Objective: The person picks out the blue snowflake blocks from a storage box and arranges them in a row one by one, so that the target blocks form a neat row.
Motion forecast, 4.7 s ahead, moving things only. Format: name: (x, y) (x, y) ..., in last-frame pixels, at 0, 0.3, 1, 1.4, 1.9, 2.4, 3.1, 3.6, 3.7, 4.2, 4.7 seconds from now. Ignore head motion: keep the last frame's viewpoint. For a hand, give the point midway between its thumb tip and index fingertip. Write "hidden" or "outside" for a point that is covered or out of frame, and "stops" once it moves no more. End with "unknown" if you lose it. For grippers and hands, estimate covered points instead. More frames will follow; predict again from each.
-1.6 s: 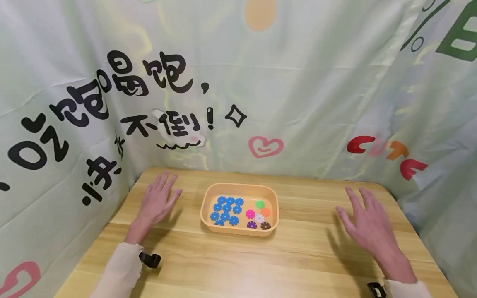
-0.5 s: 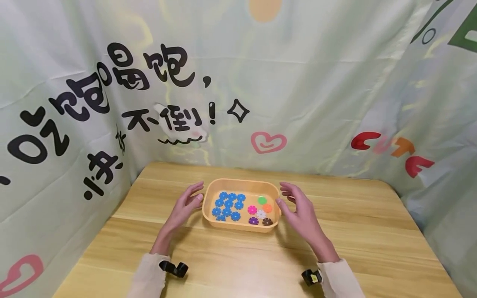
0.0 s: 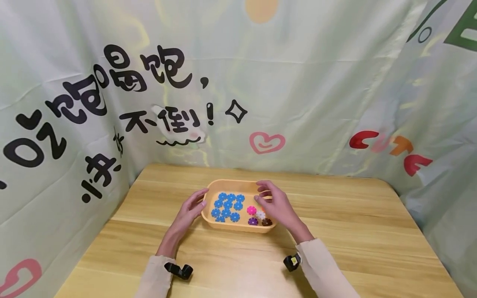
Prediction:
blue snowflake block: (238, 206) (238, 206) (237, 205) (239, 206) (241, 202) (249, 196) (264, 196) (283, 195) (286, 196) (297, 197) (293, 201)
right hand: (259, 192) (248, 197) (239, 207) (240, 207) (244, 201) (252, 196) (266, 197) (286, 196) (289, 196) (300, 197) (297, 202)

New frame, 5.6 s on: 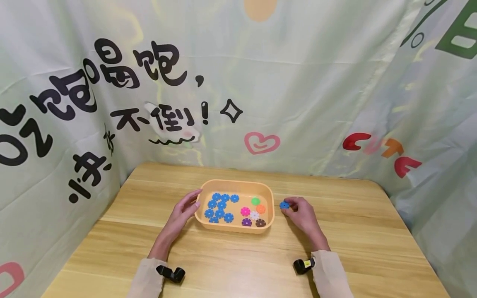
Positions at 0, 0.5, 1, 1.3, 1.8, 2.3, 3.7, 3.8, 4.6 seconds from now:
right hand: (288, 206) (291, 199) (280, 194) (264, 195) (247, 196) (239, 198) (237, 199) (238, 199) (244, 196)

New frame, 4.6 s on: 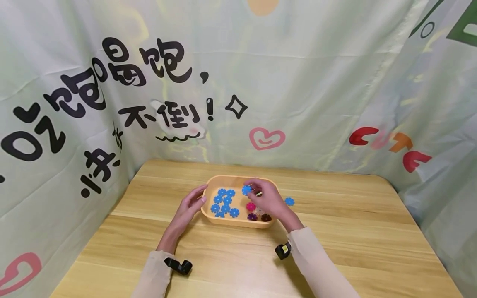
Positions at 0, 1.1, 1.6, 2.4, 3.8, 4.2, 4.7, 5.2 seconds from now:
blue snowflake block: (247, 190) (281, 193) (299, 193) (301, 201) (299, 204) stops
right hand: (249, 191) (284, 195) (303, 193) (306, 203) (301, 191) (287, 190) (259, 194) (241, 202)

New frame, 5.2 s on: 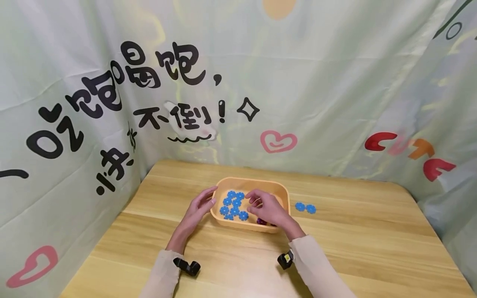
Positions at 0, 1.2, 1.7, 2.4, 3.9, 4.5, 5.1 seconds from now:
blue snowflake block: (244, 215) (244, 213) (250, 201) (266, 200) (318, 198) (324, 207) (322, 211)
right hand: (251, 205) (248, 213) (253, 201) (268, 203) (322, 198) (327, 208) (326, 212)

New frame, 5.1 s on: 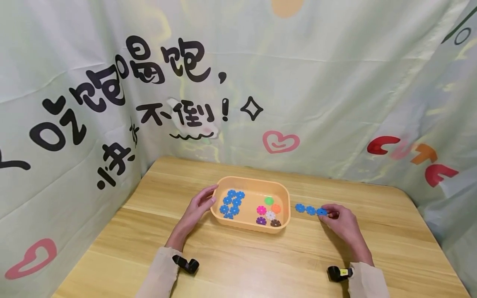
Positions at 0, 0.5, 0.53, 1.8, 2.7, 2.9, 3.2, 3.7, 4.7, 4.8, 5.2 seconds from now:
blue snowflake block: (240, 195) (240, 195) (240, 195) (240, 195) (240, 195) (240, 195) (241, 196) (243, 200) (248, 195) (250, 195) (259, 193)
right hand: (326, 214) (327, 214) (327, 214) (296, 196) (251, 190) (247, 194) (246, 198) (247, 201) (251, 195) (252, 195) (261, 192)

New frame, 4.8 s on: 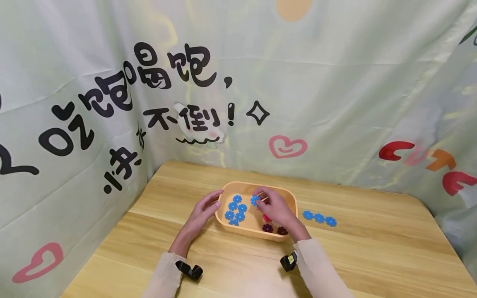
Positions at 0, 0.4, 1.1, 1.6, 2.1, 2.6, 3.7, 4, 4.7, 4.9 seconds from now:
blue snowflake block: (256, 200) (265, 199) (296, 205) (324, 205) (339, 209) (345, 217) (343, 224) (342, 224) (342, 224) hidden
right hand: (258, 200) (267, 198) (299, 207) (328, 206) (343, 209) (349, 218) (348, 225) (354, 215) (335, 205) (323, 204)

